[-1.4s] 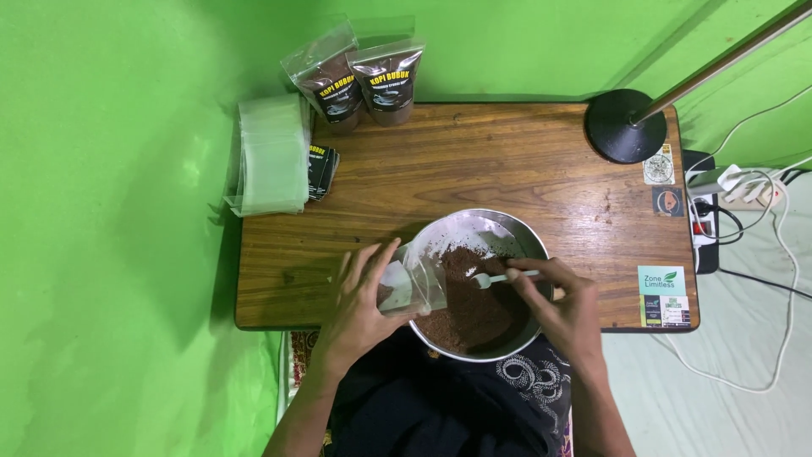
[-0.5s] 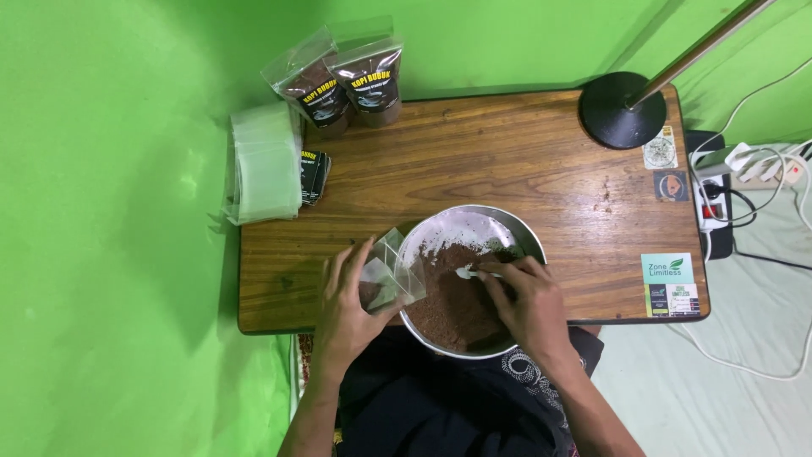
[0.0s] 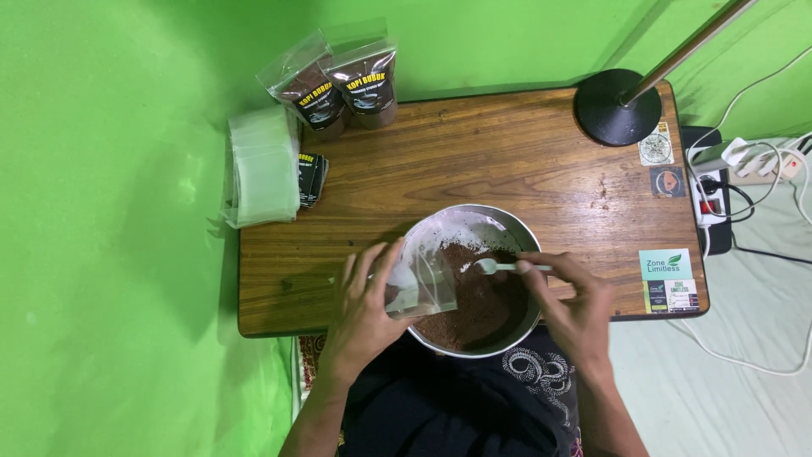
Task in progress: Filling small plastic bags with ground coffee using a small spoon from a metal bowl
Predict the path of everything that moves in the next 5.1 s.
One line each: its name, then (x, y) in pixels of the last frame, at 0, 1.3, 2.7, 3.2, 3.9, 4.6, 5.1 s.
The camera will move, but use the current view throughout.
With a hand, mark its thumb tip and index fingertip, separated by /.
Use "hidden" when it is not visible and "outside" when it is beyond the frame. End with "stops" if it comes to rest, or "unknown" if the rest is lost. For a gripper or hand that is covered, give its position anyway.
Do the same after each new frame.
small clear plastic bag with some coffee: (419, 282) (434, 294) (442, 290) (381, 279) (428, 288) (387, 284) (438, 284)
small pale green plastic spoon: (509, 267) (526, 273) (472, 285) (462, 285) (455, 290) (499, 273) (470, 283)
left hand: (433, 309)/(401, 239) (452, 329)/(419, 250) (459, 330)/(425, 244) (405, 307)/(370, 241) (442, 317)/(417, 241) (411, 311)/(378, 245) (449, 315)/(424, 240)
right hand: (520, 269)/(521, 260) (538, 281)/(540, 267) (494, 286)/(509, 261) (467, 282)/(477, 279) (473, 286)/(480, 275) (504, 269)/(513, 258) (488, 283)/(496, 274)

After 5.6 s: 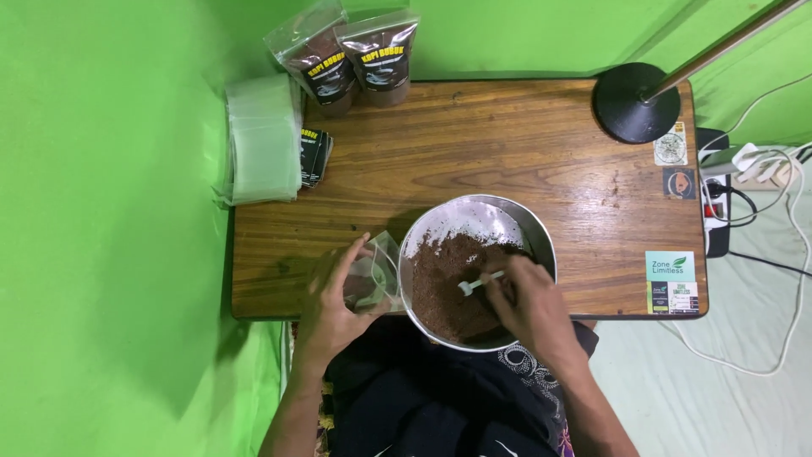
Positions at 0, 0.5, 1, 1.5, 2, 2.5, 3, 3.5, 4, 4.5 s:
small clear plastic bag with some coffee: (373, 274) (445, 287) (409, 280) (422, 279) (408, 280) (407, 280) (438, 278) (381, 265) (439, 287) (373, 270)
small pale green plastic spoon: (481, 282) (481, 282) (480, 286) (525, 262) (517, 261) (505, 267) (518, 276) (484, 279) (464, 287) (471, 292)
left hand: (399, 296)/(369, 235) (454, 317)/(432, 240) (430, 307)/(407, 231) (438, 309)/(417, 234) (427, 306)/(401, 231) (426, 304)/(398, 232) (453, 305)/(428, 231) (408, 292)/(371, 222) (453, 315)/(432, 239) (404, 294)/(364, 231)
right hand: (483, 278)/(494, 273) (502, 283)/(511, 275) (488, 281)/(505, 283) (543, 257)/(561, 250) (527, 260)/(549, 253) (515, 265)/(529, 253) (537, 275)/(555, 279) (491, 280)/(501, 271) (487, 286)/(495, 278) (478, 293)/(495, 298)

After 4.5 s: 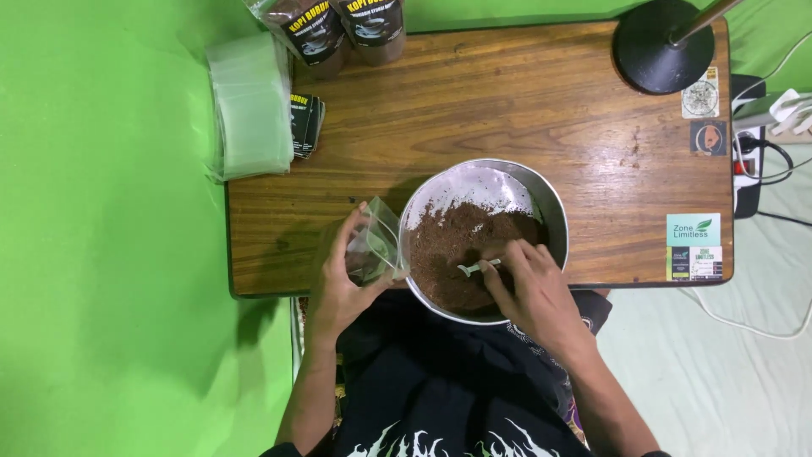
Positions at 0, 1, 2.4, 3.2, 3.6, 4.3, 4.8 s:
small clear plastic bag with some coffee: (374, 245) (405, 254) (363, 248) (423, 262) (361, 253) (447, 268) (367, 247)
small pale green plastic spoon: (480, 267) (520, 242) (486, 259) (525, 250) (479, 252) (493, 268) (474, 255)
left hand: (408, 269)/(364, 203) (430, 277)/(396, 204) (397, 270)/(354, 205) (441, 291)/(410, 212) (385, 273)/(349, 209) (466, 301)/(441, 215) (396, 270)/(359, 205)
right hand: (487, 267)/(505, 272) (535, 241)/(551, 238) (498, 259)/(505, 255) (546, 243)/(571, 248) (489, 248)/(499, 243) (519, 267)/(534, 271) (482, 254)/(489, 244)

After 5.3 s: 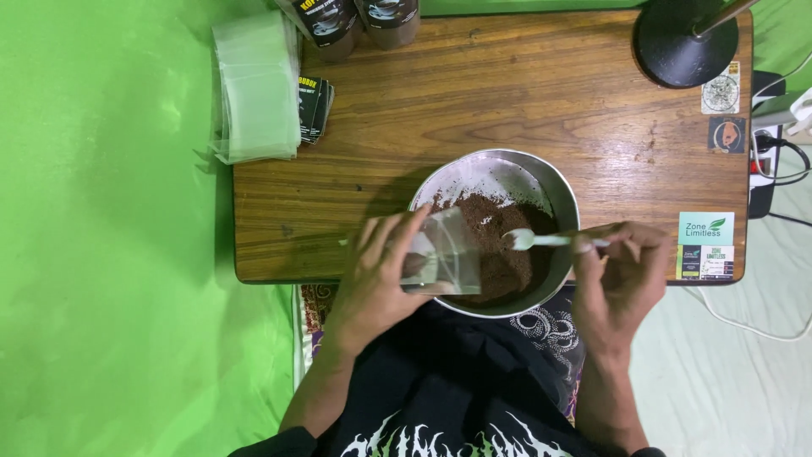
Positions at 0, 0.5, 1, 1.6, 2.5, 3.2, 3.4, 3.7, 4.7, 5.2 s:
small clear plastic bag with some coffee: (440, 255) (412, 248) (406, 253) (428, 251) (460, 261) (377, 236) (397, 241) (465, 263) (422, 251) (434, 252)
small pale green plastic spoon: (556, 240) (525, 230) (533, 236) (537, 240) (490, 263) (495, 242) (525, 236) (491, 263) (557, 230) (549, 242)
left hand: (450, 285)/(427, 204) (433, 275)/(399, 200) (426, 278)/(393, 199) (445, 281)/(414, 199) (472, 294)/(451, 205) (405, 263)/(370, 191) (421, 270)/(387, 193) (476, 295)/(458, 207) (447, 291)/(415, 202) (450, 282)/(420, 199)
right hand: (568, 238)/(594, 232) (540, 232)/(556, 230) (553, 233)/(580, 223) (560, 240)/(582, 244) (526, 272)/(539, 272) (502, 242)/(514, 232) (540, 237)/(556, 227) (522, 264)/(536, 260) (582, 233)/(608, 228) (575, 242)/(598, 240)

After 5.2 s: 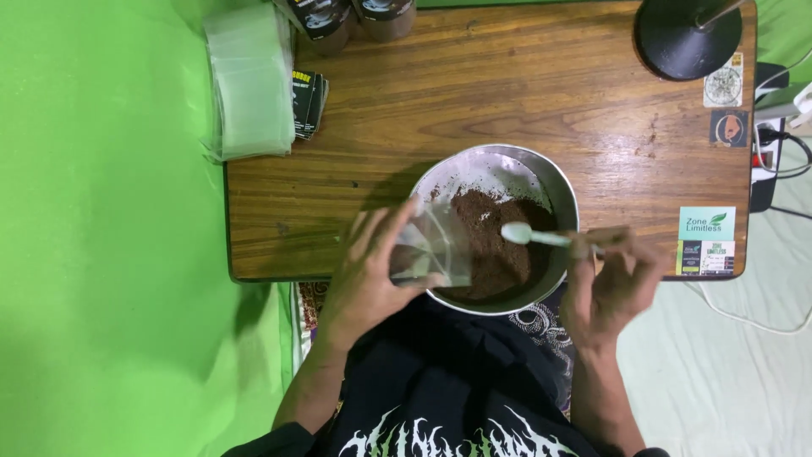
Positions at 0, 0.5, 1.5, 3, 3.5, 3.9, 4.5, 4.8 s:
small clear plastic bag with some coffee: (430, 249) (379, 232) (377, 235) (385, 243) (452, 262) (395, 248) (423, 254) (449, 264)
small pale green plastic spoon: (546, 237) (505, 232) (478, 245) (513, 232) (479, 268) (511, 234) (543, 235) (489, 263)
left hand: (446, 278)/(415, 196) (409, 262)/(368, 186) (409, 262)/(370, 191) (409, 264)/(372, 195) (465, 301)/(443, 209) (419, 275)/(386, 199) (439, 290)/(408, 204) (464, 299)/(442, 208)
right hand: (572, 237)/(594, 235) (523, 234)/(534, 224) (498, 244)/(501, 230) (532, 230)/(540, 221) (511, 271)/(517, 261) (526, 235)/(535, 224) (572, 235)/(588, 229) (521, 264)/(529, 261)

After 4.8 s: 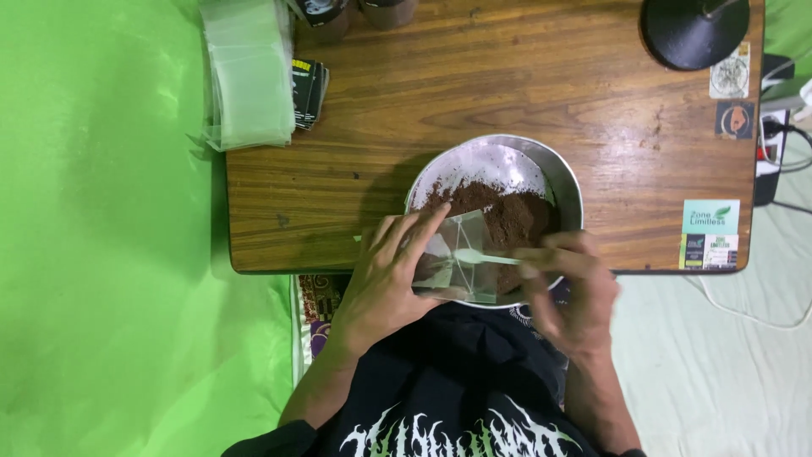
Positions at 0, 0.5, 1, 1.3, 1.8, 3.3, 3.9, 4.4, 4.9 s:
small clear plastic bag with some coffee: (454, 259) (375, 230) (426, 248) (447, 254) (377, 231) (404, 240) (436, 247) (389, 232) (459, 253)
small pale green plastic spoon: (495, 259) (483, 240) (556, 233) (507, 259) (484, 234) (546, 230) (549, 243) (498, 228) (506, 256)
left hand: (469, 294)/(449, 202) (401, 259)/(363, 185) (442, 284)/(409, 197) (461, 289)/(437, 197) (405, 258)/(367, 185) (427, 267)/(393, 186) (449, 278)/(423, 194) (413, 259)/(376, 185) (475, 294)/(446, 200)
right hand: (528, 261)/(537, 257) (496, 237)/(501, 225) (585, 229)/(609, 228) (536, 257)/(551, 255) (496, 231)/(509, 237) (573, 230)/(583, 221) (580, 238)/(596, 235) (510, 230)/(515, 221) (544, 259)/(555, 252)

